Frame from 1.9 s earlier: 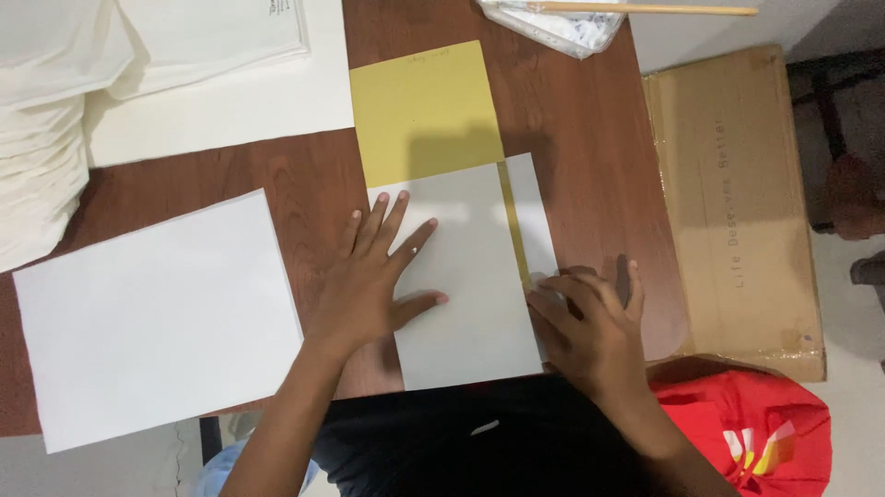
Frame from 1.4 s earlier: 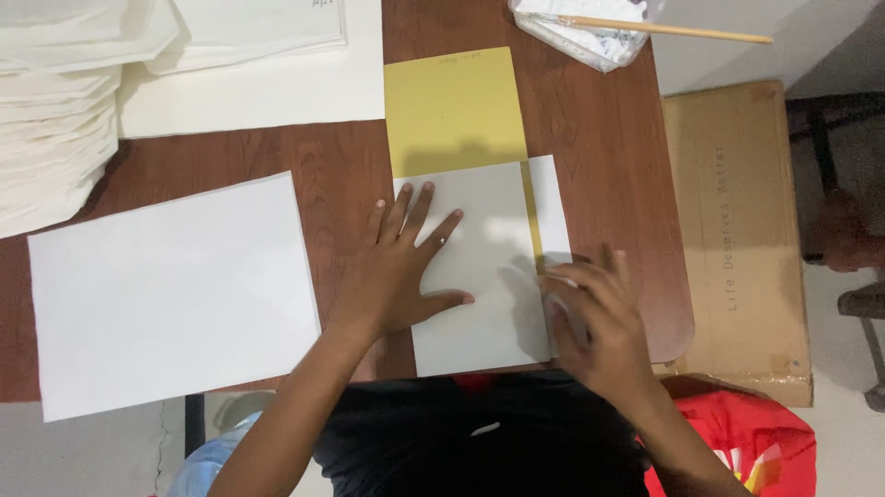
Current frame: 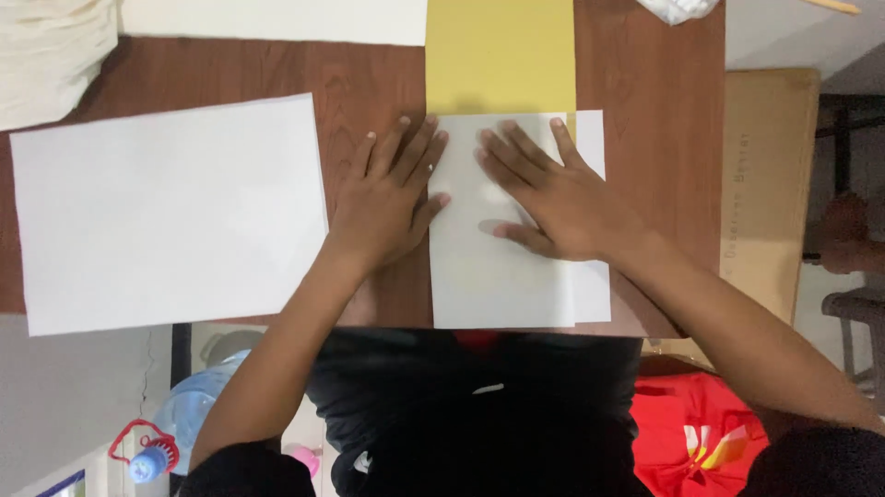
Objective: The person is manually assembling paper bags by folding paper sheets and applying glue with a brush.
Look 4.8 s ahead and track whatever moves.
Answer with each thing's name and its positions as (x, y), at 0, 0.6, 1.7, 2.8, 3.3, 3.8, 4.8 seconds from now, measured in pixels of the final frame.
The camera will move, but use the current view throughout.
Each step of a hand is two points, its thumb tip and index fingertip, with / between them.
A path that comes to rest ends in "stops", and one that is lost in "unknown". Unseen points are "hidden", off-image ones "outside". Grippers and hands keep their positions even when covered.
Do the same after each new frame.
long wooden glue brush: (821, 3) (821, 3) (821, 3) (821, 3) outside outside outside
left hand: (448, 201)/(442, 138) (445, 198)/(438, 138) (490, 217)/(470, 139) (504, 224)/(513, 148) (497, 213)/(514, 147) (500, 215)/(520, 143) (497, 200)/(504, 134)
right hand: (492, 231)/(474, 160) (524, 407)/(461, 328) (608, 337)/(640, 300) (733, 22)/(757, 8) outside outside outside

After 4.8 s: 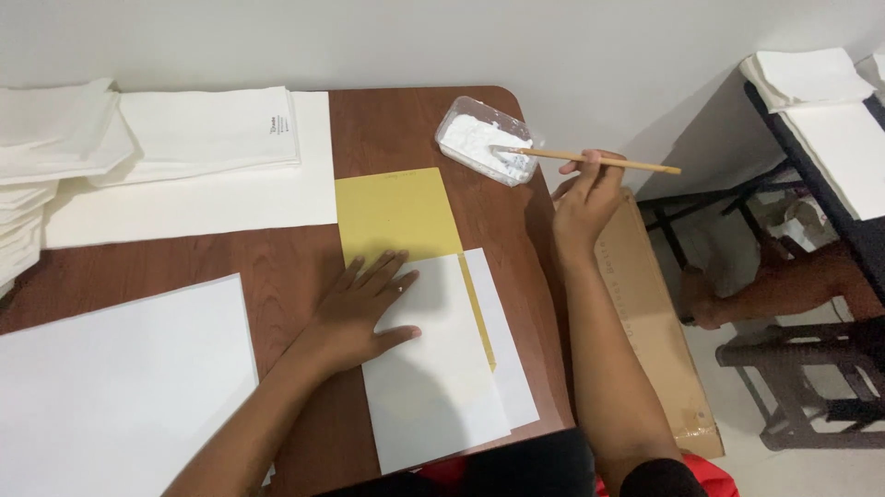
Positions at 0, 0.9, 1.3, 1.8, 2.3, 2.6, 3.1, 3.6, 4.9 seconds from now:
long wooden glue brush: (585, 159) (591, 164) (631, 177) (556, 319) (559, 332) (538, 314) (552, 318) (572, 314) (554, 275)
left hand: (419, 330)/(414, 276) (421, 333)/(407, 270) (426, 346)/(410, 269) (430, 343)/(410, 270) (429, 345)/(410, 269) (430, 345)/(410, 268) (429, 344)/(411, 269) (431, 346)/(411, 267) (434, 365)/(414, 268)
right hand: (599, 156)/(583, 157) (599, 158)/(586, 155) (662, 181)/(644, 181) (569, 313)/(545, 305) (567, 331)/(548, 320) (545, 311)/(526, 305) (554, 312)/(531, 299) (573, 307)/(554, 303) (541, 268)/(522, 280)

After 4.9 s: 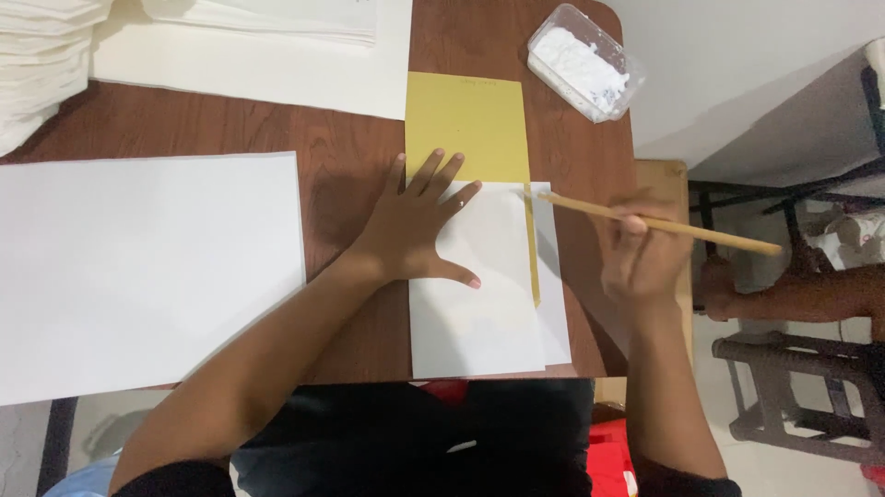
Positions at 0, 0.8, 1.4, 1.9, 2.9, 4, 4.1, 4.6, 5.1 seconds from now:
long wooden glue brush: (647, 221) (641, 237) (685, 175) (620, 143) (679, 200) (622, 175) (629, 175) (641, 207) (640, 234)
left hand: (481, 290)/(476, 188) (484, 299)/(475, 187) (494, 271)/(490, 217) (501, 310)/(497, 213) (497, 308)/(499, 205) (499, 315)/(499, 204) stops
right hand: (637, 210)/(602, 221) (629, 224)/(598, 230) (700, 167)/(660, 183) (628, 133)/(597, 157) (676, 198)/(629, 202) (634, 166)/(597, 193) (635, 171)/(600, 194) (631, 200)/(597, 215) (622, 230)/(598, 241)

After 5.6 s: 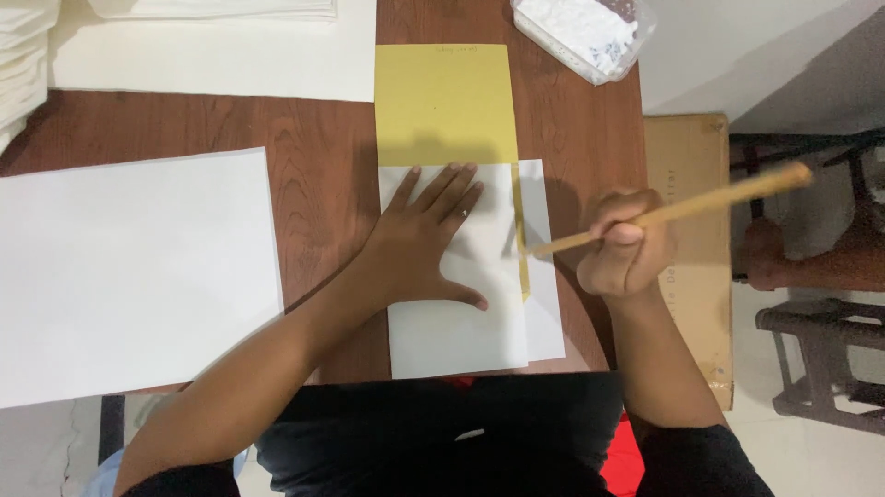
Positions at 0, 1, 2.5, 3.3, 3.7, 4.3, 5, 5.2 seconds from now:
long wooden glue brush: (653, 218) (723, 174) (757, 106) (761, 276) (666, 421) (649, 410) (664, 428) (693, 442)
right hand: (626, 221)/(582, 231) (714, 173)/(654, 184) (771, 103)/(744, 90) (812, 291)/(796, 290) (664, 421)/(661, 408) (638, 402)/(638, 394) (640, 411)/(625, 402) (660, 429)/(643, 422)

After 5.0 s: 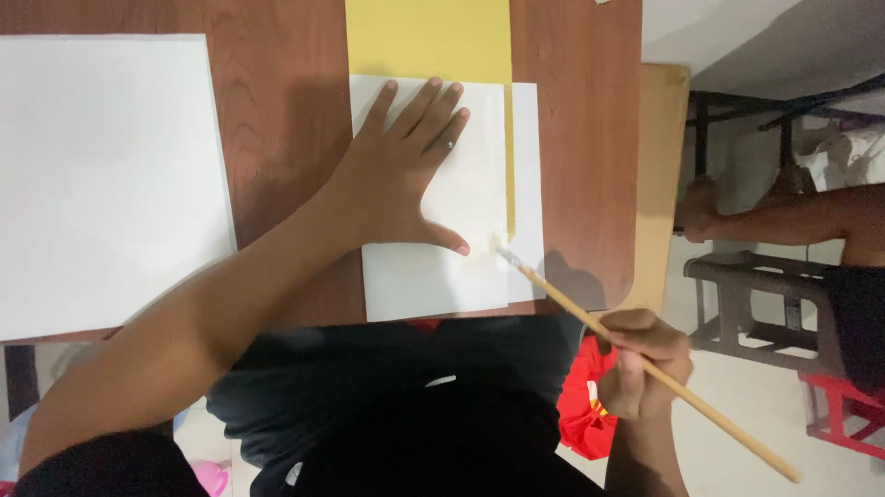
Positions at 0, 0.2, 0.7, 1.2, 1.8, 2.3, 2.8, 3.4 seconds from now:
long wooden glue brush: (644, 362) (671, 373) (686, 261) (690, 351) (679, 351) (680, 347) (686, 351) (691, 358)
right hand: (623, 347)/(607, 338) (642, 363)/(623, 356) (667, 260)/(655, 269) (699, 352)/(679, 338) (668, 352)/(643, 340) (676, 353)/(648, 338) (688, 358)/(661, 340) (691, 363)/(661, 340)

